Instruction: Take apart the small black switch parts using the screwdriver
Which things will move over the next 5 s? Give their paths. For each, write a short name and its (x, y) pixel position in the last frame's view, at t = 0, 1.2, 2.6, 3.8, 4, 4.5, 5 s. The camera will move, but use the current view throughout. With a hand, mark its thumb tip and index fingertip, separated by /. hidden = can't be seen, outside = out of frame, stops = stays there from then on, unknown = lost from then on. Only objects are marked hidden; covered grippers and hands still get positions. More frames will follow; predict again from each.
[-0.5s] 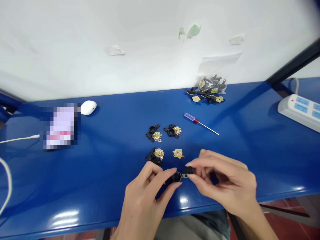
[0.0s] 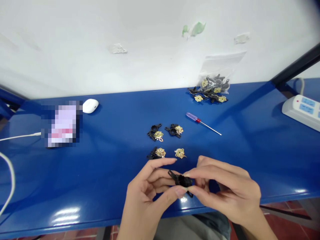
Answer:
small round black switch insert: (186, 181) (183, 177) (179, 175) stops
black switch housing with tabs: (181, 182) (180, 179) (177, 177) (177, 176) stops
left hand: (185, 185)/(176, 165) (183, 177)/(180, 163) (179, 173)/(177, 157) stops
right hand: (189, 185)/(184, 177) (191, 188)/(182, 179) (186, 181)/(181, 170) (198, 158)/(191, 148) (194, 157)/(190, 154) (187, 155)/(184, 155) (188, 154)/(185, 158)

